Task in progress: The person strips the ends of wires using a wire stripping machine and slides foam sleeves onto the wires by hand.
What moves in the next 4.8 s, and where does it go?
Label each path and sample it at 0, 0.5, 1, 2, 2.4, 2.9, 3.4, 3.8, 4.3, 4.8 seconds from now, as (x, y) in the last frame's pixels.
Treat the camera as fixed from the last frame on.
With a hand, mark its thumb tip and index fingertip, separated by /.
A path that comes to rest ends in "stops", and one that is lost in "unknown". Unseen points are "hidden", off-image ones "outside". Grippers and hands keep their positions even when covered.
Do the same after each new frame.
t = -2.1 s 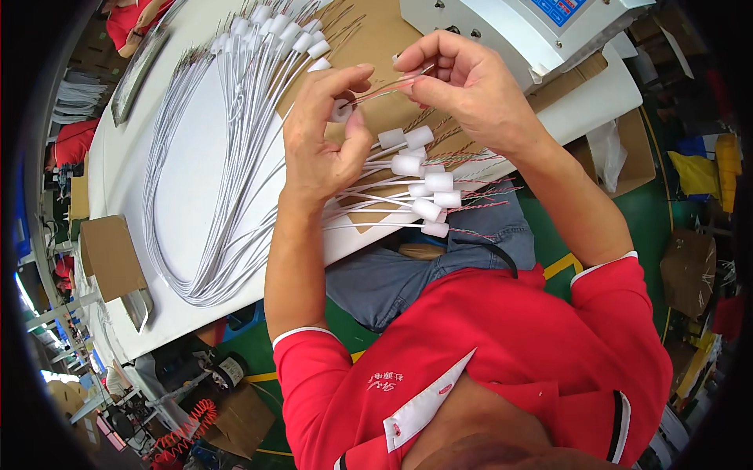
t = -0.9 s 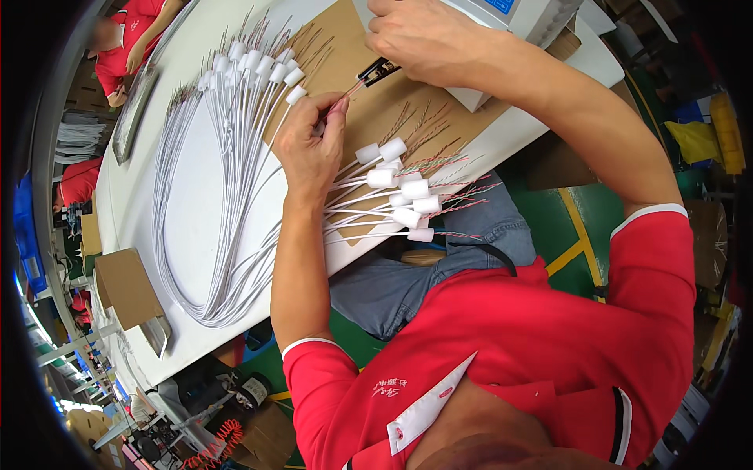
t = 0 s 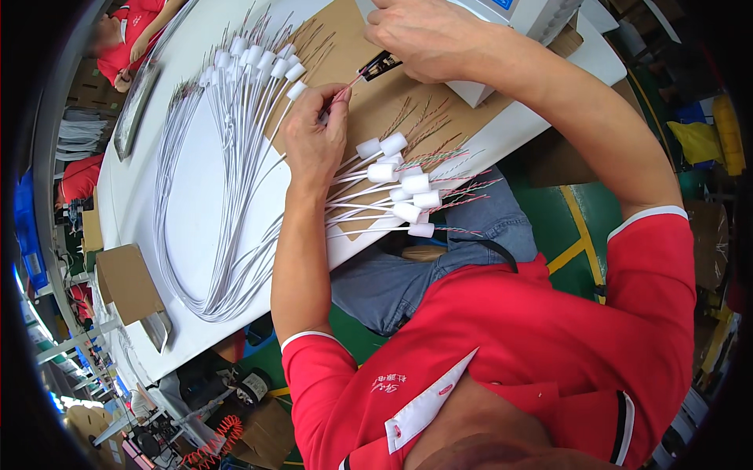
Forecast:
white cable with foam sleeve: (324, 116) (324, 116) (320, 113) (323, 110) (329, 119) (329, 118) (328, 116) (330, 116) (323, 119) (326, 131)
left hand: (344, 94)/(340, 89) (345, 93)/(343, 87) (346, 89)/(341, 88) (340, 85)/(335, 85) (348, 96)/(347, 91) (349, 96)/(348, 89) (349, 94)/(346, 90) (352, 92)/(348, 89) (347, 110)/(336, 101) (337, 139)/(325, 128)
right hand: (400, 48)/(398, 38) (391, 35)/(370, 17) (390, 36)/(367, 18) (403, 52)/(400, 41) (395, 48)/(396, 43) (395, 47)/(396, 40) (385, 52)/(375, 23) (385, 50)/(369, 22) (393, 60)/(381, 29) (402, 46)/(396, 40)

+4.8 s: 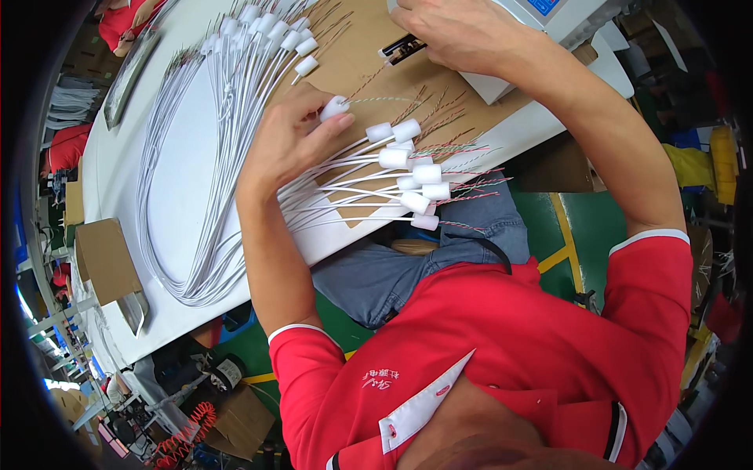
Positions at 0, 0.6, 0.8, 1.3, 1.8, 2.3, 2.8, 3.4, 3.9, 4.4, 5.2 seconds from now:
white cable with foam sleeve: (335, 109) (361, 124) (384, 129) (406, 128) stops
white cable with foam sleeve: (306, 66) (306, 66) (306, 66) (313, 68) (341, 84) (334, 87) (333, 99) (317, 100) (320, 105) (329, 110) (334, 101)
black machine clamp: (401, 49) (390, 48) (383, 47) (383, 47) (383, 47) (383, 47) (383, 47) (383, 47) (383, 47) (383, 47) (406, 44)
left hand: (347, 118)/(334, 106) (370, 145)/(361, 123) (391, 141)/(381, 115) (295, 94)/(286, 78) (351, 88)/(338, 51) (353, 86)/(335, 50) (351, 93)/(350, 75) (349, 88)/(349, 81) (357, 87)/(349, 87) (360, 92)/(355, 88) (361, 80)/(359, 75)
right hand: (427, 32)/(421, 26) (396, 88)/(396, 69) (408, 129)/(417, 117) (434, 140)/(433, 129) (381, 58)/(379, 41) (391, 35)/(394, 16) (386, 39)/(383, 18) (396, 70)/(392, 47) (375, 72)/(369, 45) (341, 94)/(322, 56) (432, 36)/(430, 22)

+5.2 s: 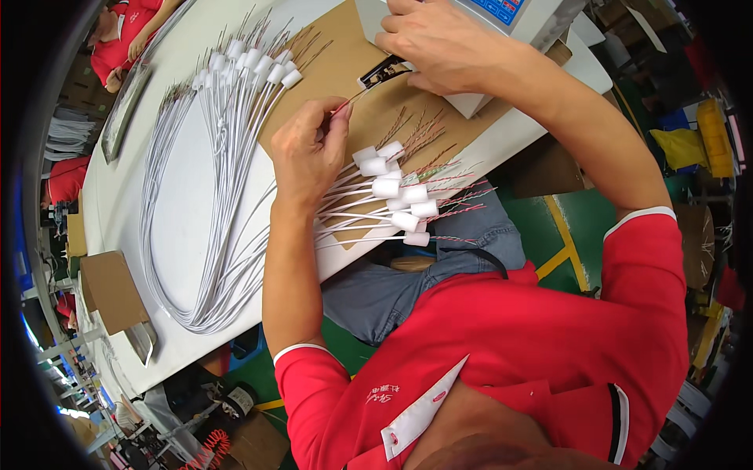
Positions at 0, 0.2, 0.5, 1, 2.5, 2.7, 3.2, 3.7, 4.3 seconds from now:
white cable with foam sleeve: (320, 132) (318, 130) (318, 126) (319, 122) (310, 119) (315, 130) (318, 122) stops
left hand: (343, 110)/(340, 105) (342, 107)/(339, 104) (343, 104)/(339, 103) (342, 102)/(339, 101) (328, 98)/(328, 95) (318, 93)/(325, 97) (338, 99)/(336, 98) (344, 104)/(346, 98) (346, 103)/(345, 95)
right hand: (406, 59)/(403, 46) (397, 57)/(393, 53) (398, 54)/(394, 52) (401, 62)/(394, 51) (399, 78)/(387, 43) (407, 74)/(393, 44) (396, 56)/(392, 52) (394, 55)/(392, 50) (390, 64)/(381, 35)

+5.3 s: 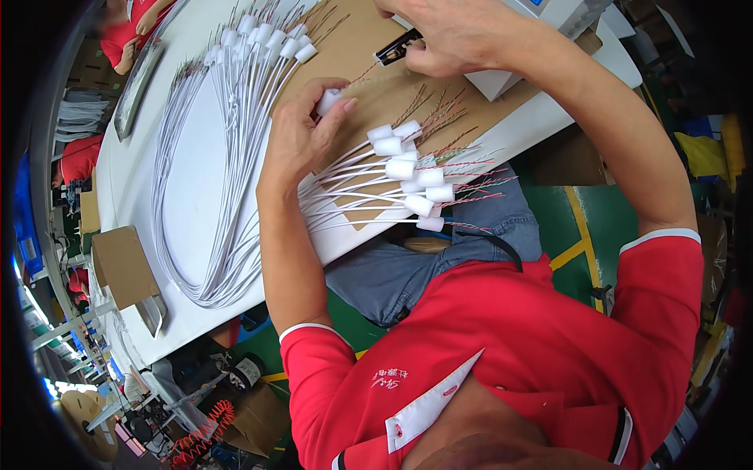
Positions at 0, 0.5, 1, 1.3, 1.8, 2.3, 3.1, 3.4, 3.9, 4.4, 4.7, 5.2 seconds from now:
white cable with foam sleeve: (329, 101) (323, 121) (344, 128) (365, 134) (389, 146) stops
white cable with foam sleeve: (305, 53) (305, 53) (305, 53) (305, 53) (305, 53) (326, 59) (354, 71) (358, 76) stops
white cable with foam sleeve: hidden hidden hidden hidden hidden (319, 48) (342, 57) (335, 62) (341, 64) stops
white cable with foam sleeve: hidden hidden hidden hidden hidden (306, 54) (326, 48) (321, 51) (312, 46) (298, 40) (359, 48) (341, 33)
white cable with foam sleeve: hidden hidden hidden hidden hidden (313, 34) (340, 40) (330, 48) (323, 38) (322, 46) (322, 52) (321, 60)
left hand: (351, 103)/(341, 87) (340, 137)/(340, 107) (363, 147)/(363, 117) (379, 144)/(376, 116) (290, 100)/(273, 90) (298, 98)/(294, 84) (308, 94)/(308, 93) (297, 91)/(290, 90) (291, 82)/(299, 93) (287, 83)/(279, 88) (325, 91)/(311, 86) (316, 83)/(310, 82)
right hand: (421, 44)/(406, 12) (424, 29)/(417, 23) (382, 114)/(387, 101) (400, 144)/(411, 133) (418, 173)/(417, 154) (422, 36)/(424, 24) (419, 43)/(422, 30) (417, 46)/(423, 30) (419, 45)/(420, 30) (420, 45)/(421, 30) (422, 43)/(422, 27) (429, 37)/(427, 22)

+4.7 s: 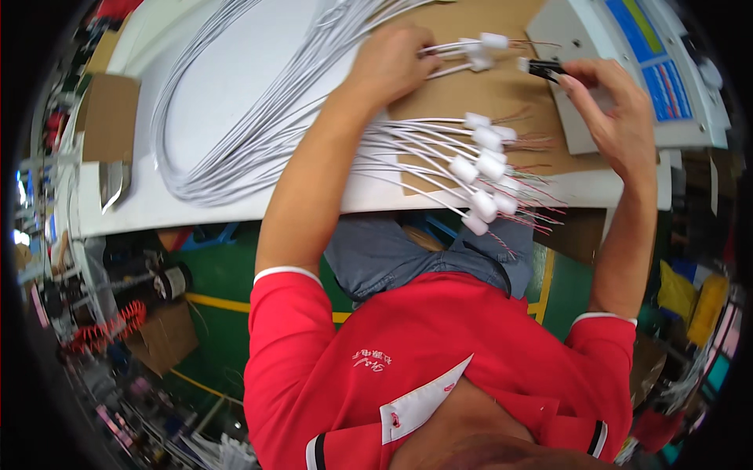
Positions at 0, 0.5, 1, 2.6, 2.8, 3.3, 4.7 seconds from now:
white cable with foam sleeve: (480, 63) (480, 63) (480, 63) (477, 76) (477, 75) (477, 77) (459, 77)
white cable with foam sleeve: (494, 41) (491, 19) (468, 12) (459, 28) stops
white cable with foam sleeve: (463, 20) (458, 27) (447, 19) stops
black machine clamp: (542, 68) (543, 70) (542, 69) (567, 73) stops
left hand: (439, 53)/(426, 40) (437, 41)/(429, 37) (423, 36)/(417, 30) (486, 81)/(505, 49) (486, 81)/(506, 49) (490, 82)/(506, 55) (477, 77)/(500, 64)
right hand: (570, 83)/(574, 71) (572, 81)/(576, 69) (564, 83)/(570, 71) (549, 83)/(550, 61) (551, 81)/(554, 57) (537, 75)/(540, 48) (542, 83)/(536, 61)

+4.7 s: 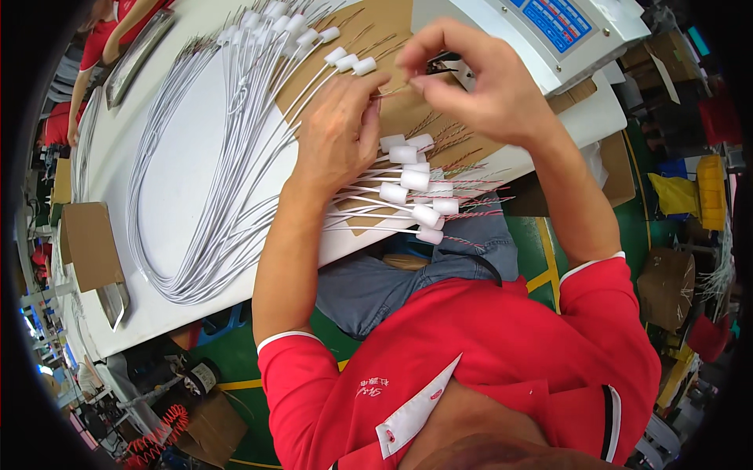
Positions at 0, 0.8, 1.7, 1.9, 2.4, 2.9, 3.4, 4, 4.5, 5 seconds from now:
white cable with foam sleeve: (356, 112) (342, 114) (351, 101) (353, 102) (351, 101) (353, 100) (349, 99) (356, 100) (340, 90) (341, 95)
black machine clamp: (439, 65) hidden (427, 66) (421, 68) stops
left hand: (374, 104)/(387, 82) (380, 99)/(381, 86) (387, 83)/(386, 77) (388, 87)/(385, 82) (387, 84)/(382, 79) (387, 82)/(384, 77) (383, 83)/(380, 76) (390, 85)/(387, 79) (371, 73)/(374, 77) (376, 84)/(374, 74)
right hand: (422, 84)/(407, 67) (427, 85)/(416, 73) (455, 55)/(450, 44) (448, 54)/(447, 49) (447, 53)/(447, 47) (448, 61)/(444, 47) (453, 63)/(448, 47) (446, 40)/(427, 27) (445, 41)/(422, 30) (445, 60)/(437, 43)

